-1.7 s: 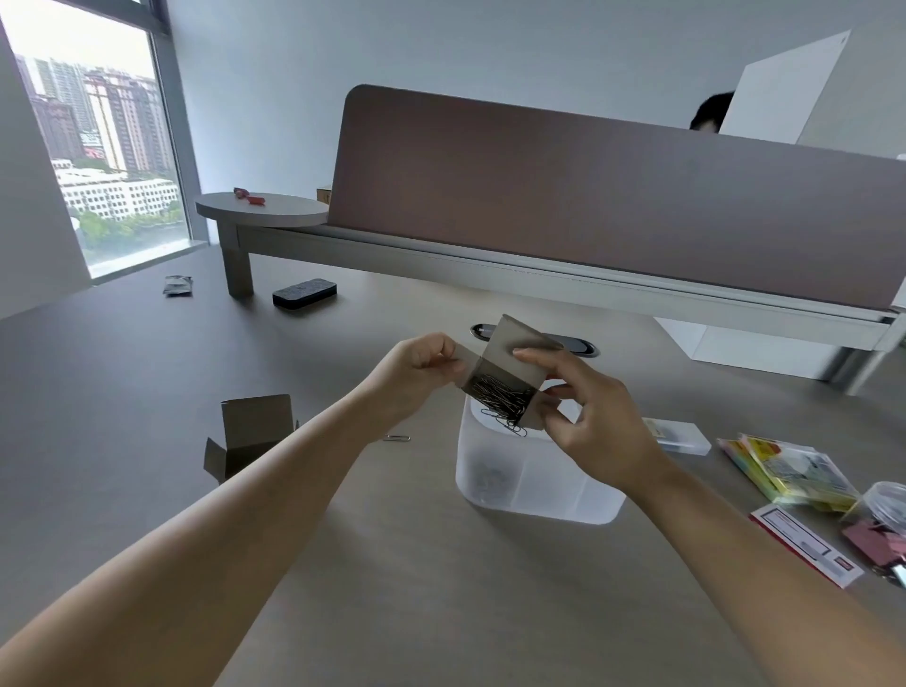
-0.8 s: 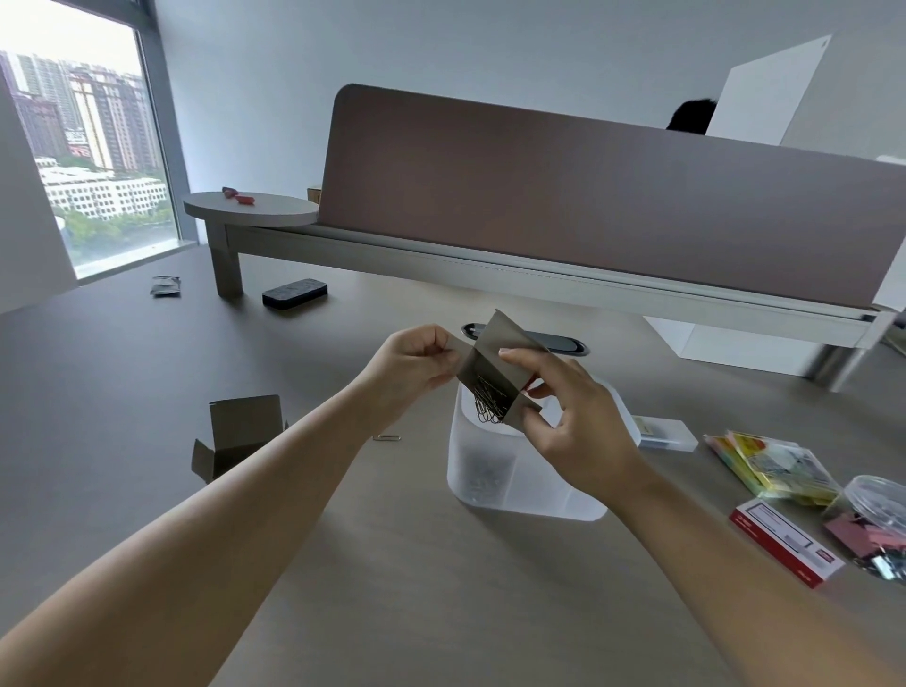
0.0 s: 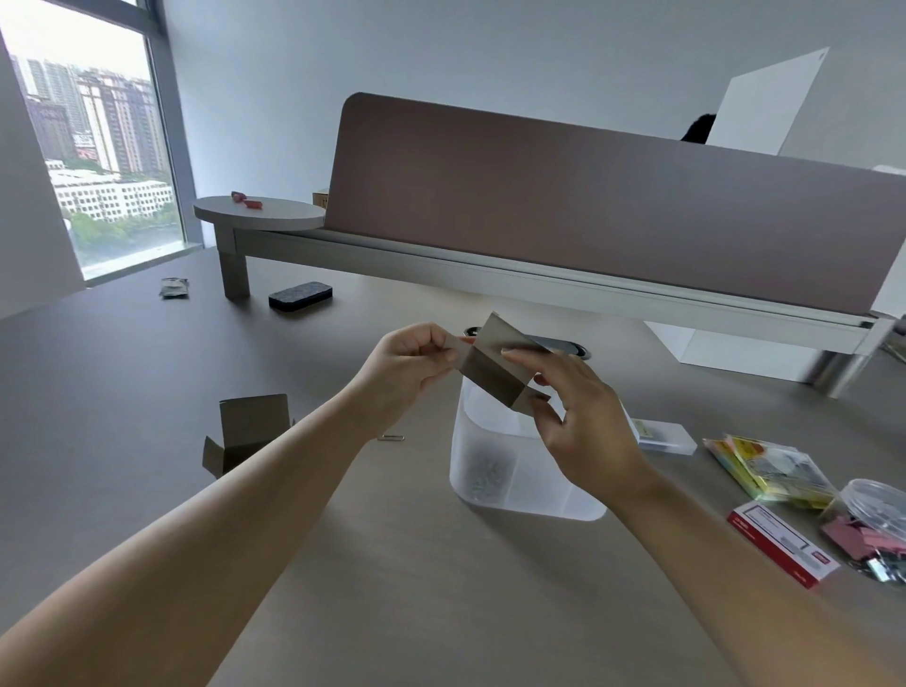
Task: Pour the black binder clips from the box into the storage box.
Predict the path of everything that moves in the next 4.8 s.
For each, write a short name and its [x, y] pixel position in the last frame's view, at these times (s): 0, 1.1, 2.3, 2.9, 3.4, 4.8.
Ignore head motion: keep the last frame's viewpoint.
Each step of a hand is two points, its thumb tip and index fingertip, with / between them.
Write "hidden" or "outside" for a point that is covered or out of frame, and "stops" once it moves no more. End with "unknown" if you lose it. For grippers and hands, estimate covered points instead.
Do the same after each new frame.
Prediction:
small cardboard clip box: [501, 365] [272, 479] [256, 453] stops
translucent plastic storage box: [521, 456] [521, 456] [521, 456] [536, 449] [557, 449] [609, 489]
bunch of metal clips: [488, 470] [488, 470] hidden hidden hidden [538, 511]
single paper clip: [391, 438] [391, 438] [457, 512] [515, 396] hidden [572, 504]
left hand: [452, 359]/[459, 355] [226, 461]/[228, 476] [381, 583]/[370, 500] [512, 490]/[464, 376] [516, 485]/[492, 367] [528, 521]/[495, 396]
right hand: [529, 397]/[495, 349] [380, 477]/[378, 440] [460, 508]/[451, 524] [517, 407]/[511, 398] [565, 470]/[567, 467] [556, 529]/[544, 449]

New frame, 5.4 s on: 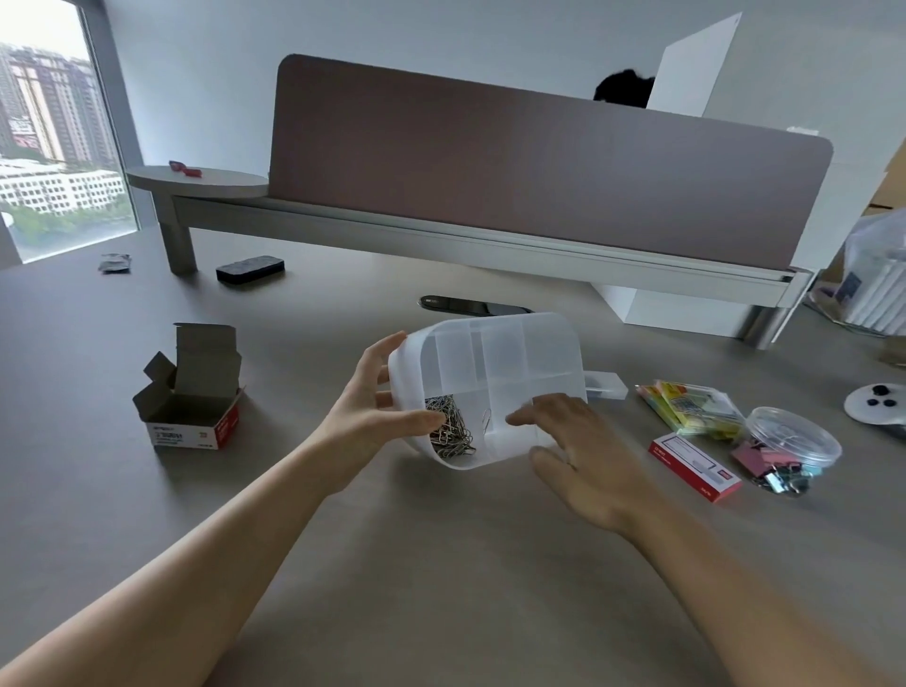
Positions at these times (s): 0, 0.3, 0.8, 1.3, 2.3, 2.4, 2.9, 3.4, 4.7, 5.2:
translucent plastic storage box: [490, 387] [492, 397] [482, 385] [497, 399] [493, 395] [494, 394] [483, 382] [479, 365] [477, 386] [486, 388]
bunch of metal clips: [449, 426] [453, 438] [444, 424] [459, 442] [452, 434] [451, 432] [442, 425] [432, 415] [424, 408] [430, 415]
single paper clip: [487, 422] [485, 424] [483, 426] hidden hidden hidden [518, 415] hidden hidden hidden
red and white staple box sleeve: [694, 466] [694, 466] [694, 466] [694, 466] [694, 466] [694, 466] [694, 466] [694, 466] [694, 466] [669, 527]
left hand: [436, 430]/[415, 324] [443, 445]/[428, 335] [430, 423]/[416, 325] [457, 455]/[437, 336] [440, 437]/[426, 329] [439, 434]/[425, 327] [428, 420]/[420, 327] [419, 400]/[416, 336] [451, 431]/[405, 359] [601, 541]/[573, 438]
right hand: [517, 432]/[491, 397] [492, 418]/[476, 394] [511, 447]/[511, 423] [490, 465]/[467, 406] [492, 465]/[470, 426] [485, 467]/[476, 434] [508, 420]/[510, 415] [438, 411]/[428, 404] [640, 451]/[649, 398] [659, 534]/[645, 505]

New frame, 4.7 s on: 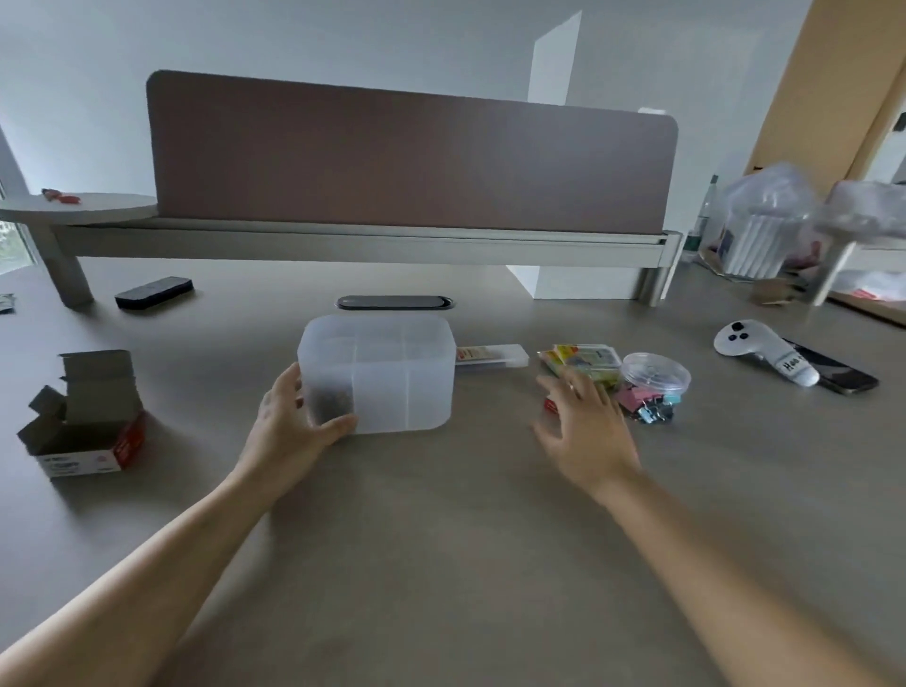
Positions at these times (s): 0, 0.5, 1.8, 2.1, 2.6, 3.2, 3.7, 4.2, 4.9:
red and white staple box sleeve: [551, 407] [547, 468] [425, 449] [463, 440] [481, 455] stops
cardboard staple tray: hidden hidden [374, 452] [391, 449] [385, 439] [398, 396] [402, 325] [409, 339] [411, 339]
staple strips: hidden hidden [375, 451] [391, 447] [380, 437] [398, 395] [398, 326] [404, 341] [408, 341]
left hand: [359, 418]/[311, 358] [494, 490]/[468, 406] [408, 474]/[402, 426] [400, 466]/[394, 426] [387, 456]/[383, 414] [387, 401]/[384, 359] [364, 325]/[375, 309] [370, 350]/[384, 331] [355, 325]/[390, 323]
right hand: [528, 408]/[533, 361] [545, 475]/[531, 452] [446, 440]/[453, 423] [481, 428]/[482, 411] [497, 430]/[508, 407] [415, 390]/[418, 375] [409, 315]/[416, 299] [413, 328]/[419, 309] [417, 326]/[422, 307]

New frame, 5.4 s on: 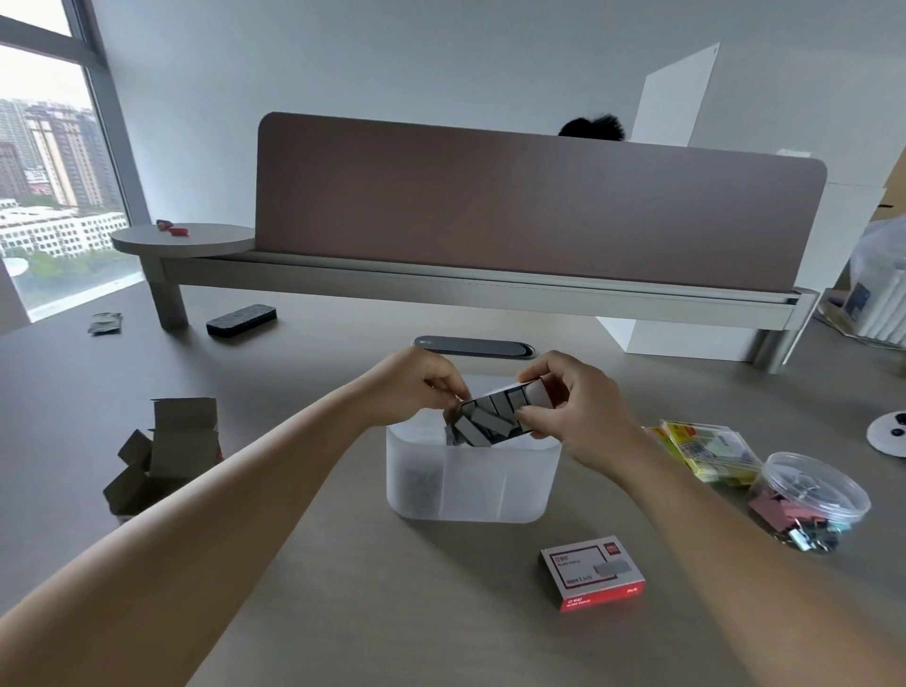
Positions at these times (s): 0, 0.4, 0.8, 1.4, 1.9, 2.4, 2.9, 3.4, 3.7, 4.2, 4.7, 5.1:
red and white staple box sleeve: [593, 571] [593, 571] [593, 571] [593, 571] [593, 571] [593, 571] [593, 571] [593, 571] [593, 571] [593, 571] [593, 571] [559, 579]
cardboard staple tray: [501, 414] [492, 414] [492, 414] [492, 410] [494, 407] [490, 407] [492, 402] [494, 398] [492, 391] [507, 368] [530, 528] [377, 559]
staple strips: [493, 418] [485, 417] [486, 414] [485, 410] [487, 408] [482, 413] [483, 414] [475, 421] [472, 482] stops
left hand: [452, 399]/[468, 397] [459, 404]/[474, 399] [457, 397]/[472, 399] [458, 388]/[476, 391] [465, 385]/[479, 389] [460, 386]/[476, 389] [457, 382]/[477, 385] [459, 379]/[482, 382] [460, 369]/[485, 367] [474, 348]/[493, 334] [511, 569]/[515, 518] [371, 601]/[356, 544]
right hand: [512, 404]/[515, 377] [508, 403]/[498, 376] [508, 408]/[493, 375] [512, 402]/[496, 359] [513, 394]/[498, 352] [512, 391]/[497, 351] [514, 385]/[499, 340] [514, 380]/[505, 336] [518, 376]/[507, 332] [535, 359]/[528, 322] [593, 512]/[587, 475] [553, 599]/[551, 543]

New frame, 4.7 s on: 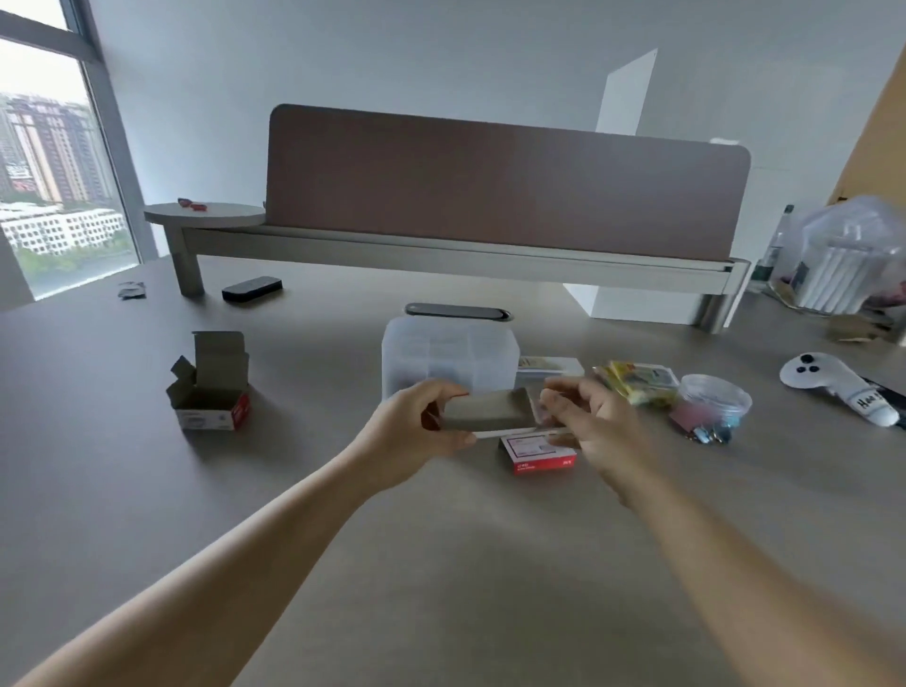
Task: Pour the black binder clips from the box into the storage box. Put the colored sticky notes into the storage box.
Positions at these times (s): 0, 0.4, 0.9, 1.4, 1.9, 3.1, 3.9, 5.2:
red and white staple box sleeve: [538, 452] [513, 458] [255, 438] [231, 409] stops
cardboard staple tray: [488, 412] [376, 438] [123, 449] [149, 419] stops
pack of colored sticky notes: [636, 382] [636, 382] [636, 382] [636, 382] [636, 382] [606, 393] [553, 430] [495, 443]
left hand: [473, 435]/[476, 398] [372, 461]/[360, 427] [122, 461]/[85, 455] [158, 453]/[100, 400] [487, 501]/[480, 436] [536, 504]/[520, 429] [527, 451]/[529, 422] [499, 421]/[492, 413]
right hand: [532, 395]/[533, 376] [508, 470]/[509, 437] [264, 447]/[265, 429] [244, 438]/[247, 386] [564, 476]/[562, 447] [609, 399]/[594, 384] [574, 410]/[556, 423] [525, 416]/[523, 423]

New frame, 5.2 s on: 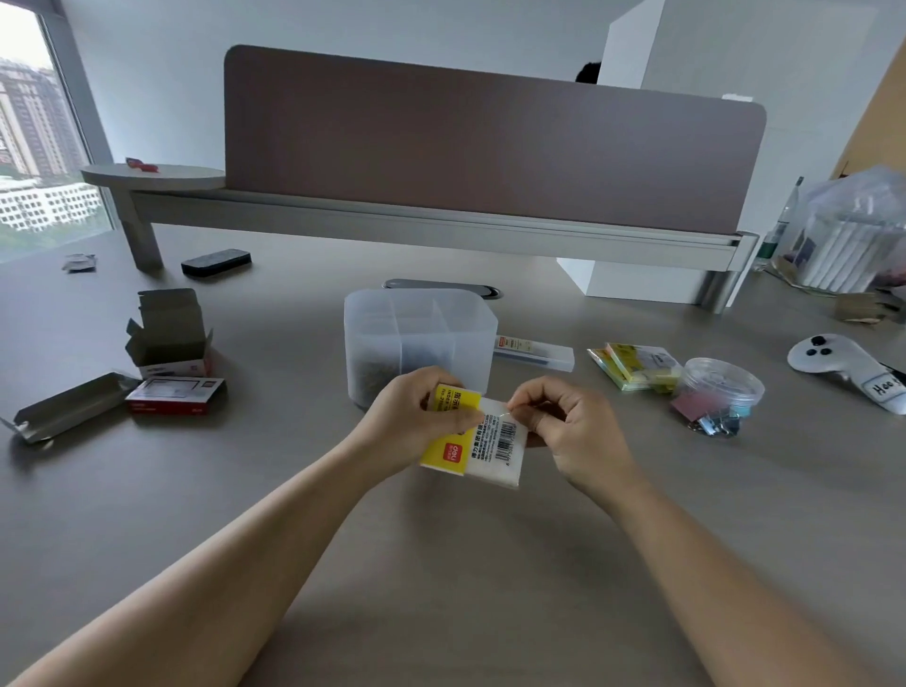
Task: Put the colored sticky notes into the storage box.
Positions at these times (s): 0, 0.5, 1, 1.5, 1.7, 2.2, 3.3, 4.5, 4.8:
pack of colored sticky notes: [474, 436] [470, 427] [468, 420] [471, 413] [468, 403] [508, 391] [482, 410] [495, 365] [493, 389]
left hand: [480, 410]/[471, 402] [467, 392]/[456, 399] [464, 393]/[451, 397] [456, 400]/[458, 387] [456, 393]/[456, 375] [495, 423]/[502, 399] [484, 452]/[482, 359] [479, 336]/[484, 369] [475, 338]/[479, 389]
right hand: [509, 405]/[506, 414] [493, 403]/[518, 412] [495, 414]/[514, 425] [534, 395]/[543, 400] [524, 399]/[512, 386] [522, 388]/[517, 379] [502, 420]/[516, 397] [528, 388]/[521, 376] [517, 404]/[521, 405]

